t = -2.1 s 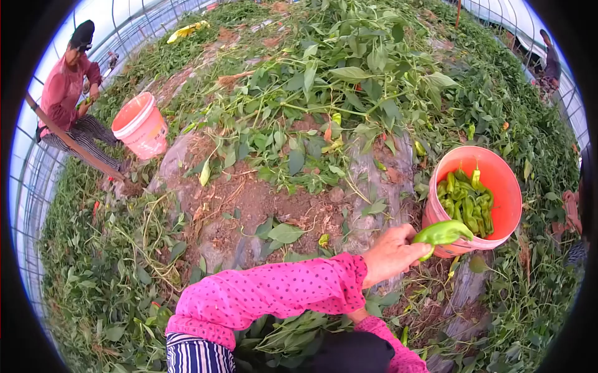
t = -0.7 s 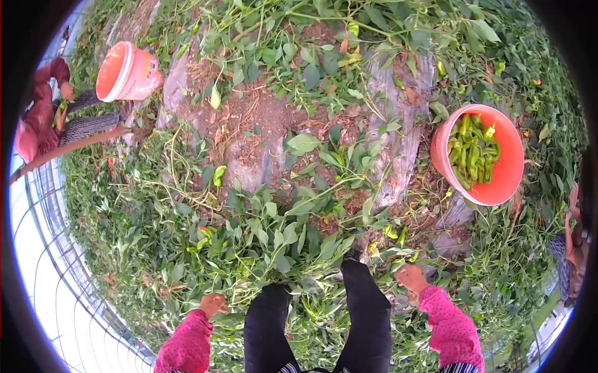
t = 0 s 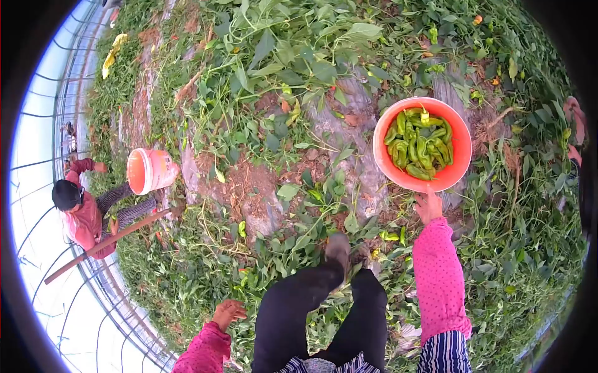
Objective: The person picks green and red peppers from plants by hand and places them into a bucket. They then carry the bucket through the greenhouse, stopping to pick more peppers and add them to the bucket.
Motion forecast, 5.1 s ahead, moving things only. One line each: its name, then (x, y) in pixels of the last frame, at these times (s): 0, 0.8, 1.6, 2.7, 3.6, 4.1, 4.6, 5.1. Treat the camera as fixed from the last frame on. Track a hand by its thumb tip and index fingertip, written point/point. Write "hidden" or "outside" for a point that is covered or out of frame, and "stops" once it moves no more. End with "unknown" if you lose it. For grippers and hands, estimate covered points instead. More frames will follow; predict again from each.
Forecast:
pink bucket of green peppers: (422, 145) (410, 51) outside stops
uprooted pepper plant: (252, 65) (252, 65) (252, 65) (252, 65) (252, 65) (252, 65) (252, 65) (252, 45)
left hand: (236, 305)/(240, 305) (204, 241)/(210, 246) (309, 159)/(307, 157) (297, 73)/(290, 52) (303, 66)/(306, 46) (320, 100)/(322, 92) (320, 91)/(313, 93) (324, 92)/(323, 89)
right hand: (428, 184)/(426, 188) (432, 60)/(428, 68) outside (315, 28)/(310, 22) (323, 58)/(320, 51) (314, 93)/(323, 88) (287, 30)/(292, 31) (252, 69)/(258, 56)

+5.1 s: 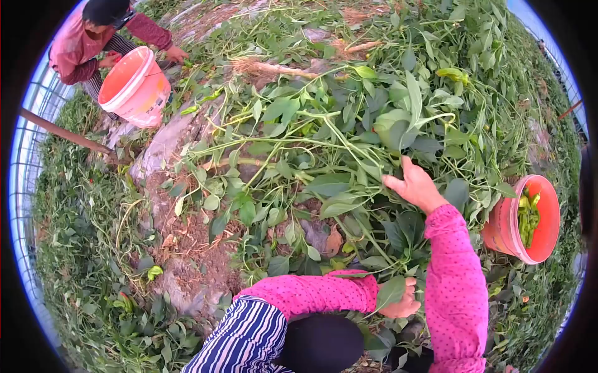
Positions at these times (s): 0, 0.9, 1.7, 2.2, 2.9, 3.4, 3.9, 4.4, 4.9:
uprooted pepper plant: (383, 117) (373, 161) (301, 122) (286, 208) (285, 207) (316, 268) (325, 273) (323, 258) (316, 288)
long red pepper: (390, 143) (390, 143) (390, 143) (390, 143) (390, 143) (390, 143) (390, 143) (296, 237) (311, 238)
left hand: (405, 307)/(408, 302) (376, 116)/(360, 98) (338, 122)/(342, 99) (246, 245)/(241, 221) (262, 258)/(260, 241) (260, 274)/(263, 261) (222, 245)/(239, 235) (281, 241)/(306, 231) (283, 268)/(312, 254)
right hand: (384, 178)/(402, 167) (344, 285)/(367, 259) (369, 234)/(381, 220) (352, 316)/(354, 284) (392, 174)/(409, 180) (367, 300)/(373, 291) (365, 306)/(372, 298) (384, 318)/(395, 298) (347, 261)/(347, 243)

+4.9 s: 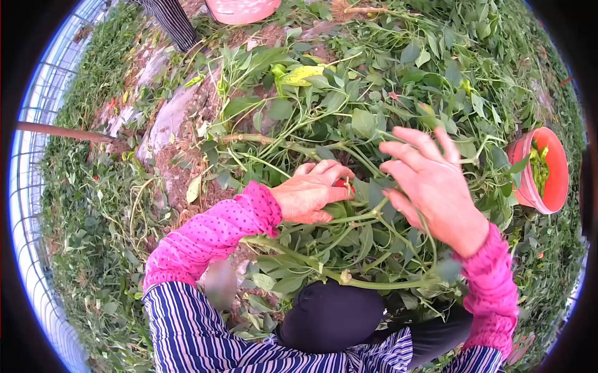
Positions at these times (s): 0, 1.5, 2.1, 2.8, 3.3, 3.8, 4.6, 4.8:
uprooted pepper plant: (360, 233) (342, 224) (338, 224) (335, 216) (368, 190) stops
long red pepper: (344, 185) (295, 53) (276, 22) (276, 22) hidden hidden hidden hidden
broad green pepper: (278, 74) (278, 74) (278, 74) (268, 54) (312, 137) (353, 101) (441, 151) (460, 175)
left hand: (321, 216)/(350, 197) (269, 40)/(274, 42) (254, 69)/(259, 71) (242, 49)/(260, 49) (295, 111)/(308, 105) (340, 75)/(336, 62) (401, 140)/(410, 97) (391, 145)/(387, 148)
right hand: (397, 191)/(396, 171) (352, 222)/(362, 212) (355, 225)/(362, 213) (355, 220)/(357, 205) (407, 123)/(387, 120) (351, 79)/(353, 72) (394, 121)/(402, 129) (415, 139)/(424, 137)

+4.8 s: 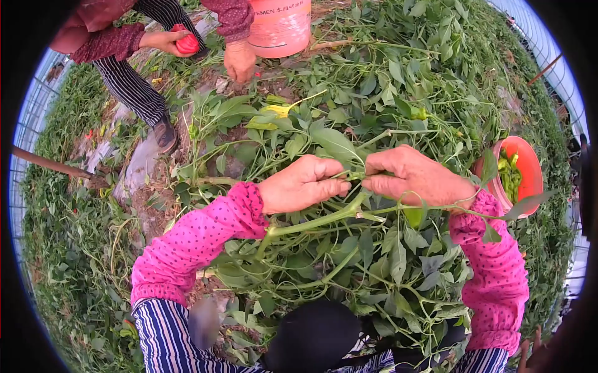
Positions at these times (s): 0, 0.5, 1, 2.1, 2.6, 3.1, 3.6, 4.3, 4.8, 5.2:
uprooted pepper plant: (332, 228) (332, 228) (332, 228) (356, 217) (366, 271) (366, 271) (366, 271) (366, 271) (366, 271) hidden
broad green pepper: (414, 213) (401, 231) hidden hidden hidden hidden hidden hidden hidden hidden
wrinkled yellow-green pepper: (418, 113) (418, 113) (418, 113) (418, 113) (418, 113) (419, 137) (472, 119) (416, 145) stops
left hand: (347, 192)/(344, 194) (356, 204)/(376, 176) (356, 262)/(327, 275) (289, 186)/(283, 172) (381, 254)/(395, 228) (378, 257)/(395, 231) (378, 251)/(394, 227) (378, 257)/(395, 236) (371, 273)/(397, 246) (441, 232)/(420, 205)
right hand: (369, 184)/(378, 180) (366, 199)/(367, 209) (371, 268)/(377, 260) (512, 145)/(518, 130) (415, 214)/(416, 209) (423, 145)/(423, 125) (466, 130)/(469, 120) (406, 204)/(412, 186) (411, 288)/(419, 291) (376, 328)/(385, 319)

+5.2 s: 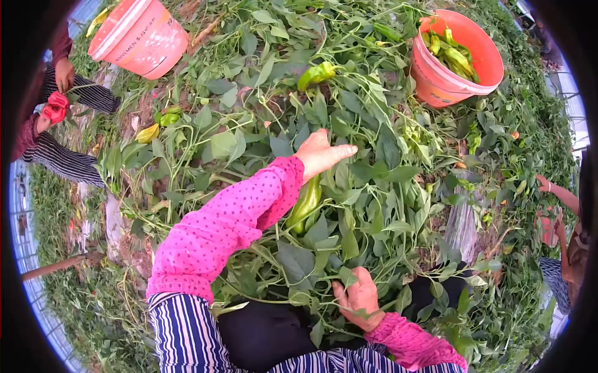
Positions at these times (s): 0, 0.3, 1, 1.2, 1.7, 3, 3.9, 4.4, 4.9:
stubby red pepper: hidden (338, 156) (338, 156) (338, 156) hidden (297, 157) (270, 241) (287, 170) (324, 185)
long pale green pepper: (305, 203) (305, 203) (305, 203) (305, 203) (305, 203) (305, 203) (305, 203) (305, 203) (294, 233)
left hand: (358, 150)/(331, 130) (255, 156)/(251, 153) (263, 213)/(259, 208) (299, 168)/(299, 160) (340, 143)/(329, 122) (295, 136)/(308, 146) (294, 217)/(298, 229) (258, 139)/(295, 145) (280, 281)/(269, 282)
right hand: (340, 283)/(344, 271) (349, 296)/(351, 284) (359, 217)/(364, 217) (354, 223)/(360, 224) (350, 215)/(355, 214) (350, 211)/(353, 210) (350, 217)/(354, 216) (351, 210)/(355, 206) (301, 248)/(300, 218)

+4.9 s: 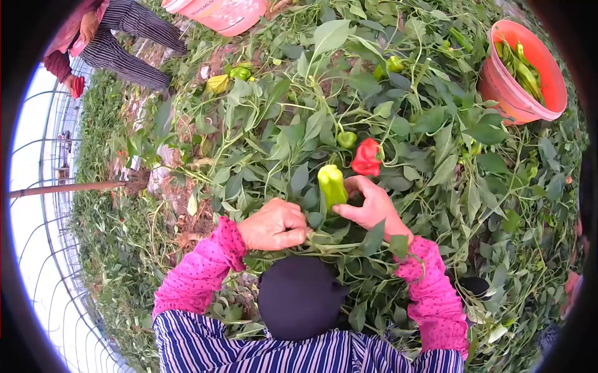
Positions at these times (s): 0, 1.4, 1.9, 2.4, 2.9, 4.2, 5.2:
long pale green pepper: (333, 187) (376, 174) (364, 175) (390, 197) (515, 76) (515, 76) hidden
leafy sprig with a yellowish pepper: hidden hidden hidden hidden hidden (496, 183) (344, 62)
left hand: (304, 238)/(293, 237) (336, 231)/(328, 226) (322, 233)/(327, 225) (344, 230)/(342, 225) (331, 228)/(339, 227) (337, 233)/(339, 227) (306, 99)/(289, 56)
right hand: (336, 212)/(344, 185) (355, 194)/(364, 171) (361, 187)/(344, 182) (395, 244)/(398, 207) (516, 92)/(520, 99) (504, 177)/(508, 176) (464, 132)/(459, 116)

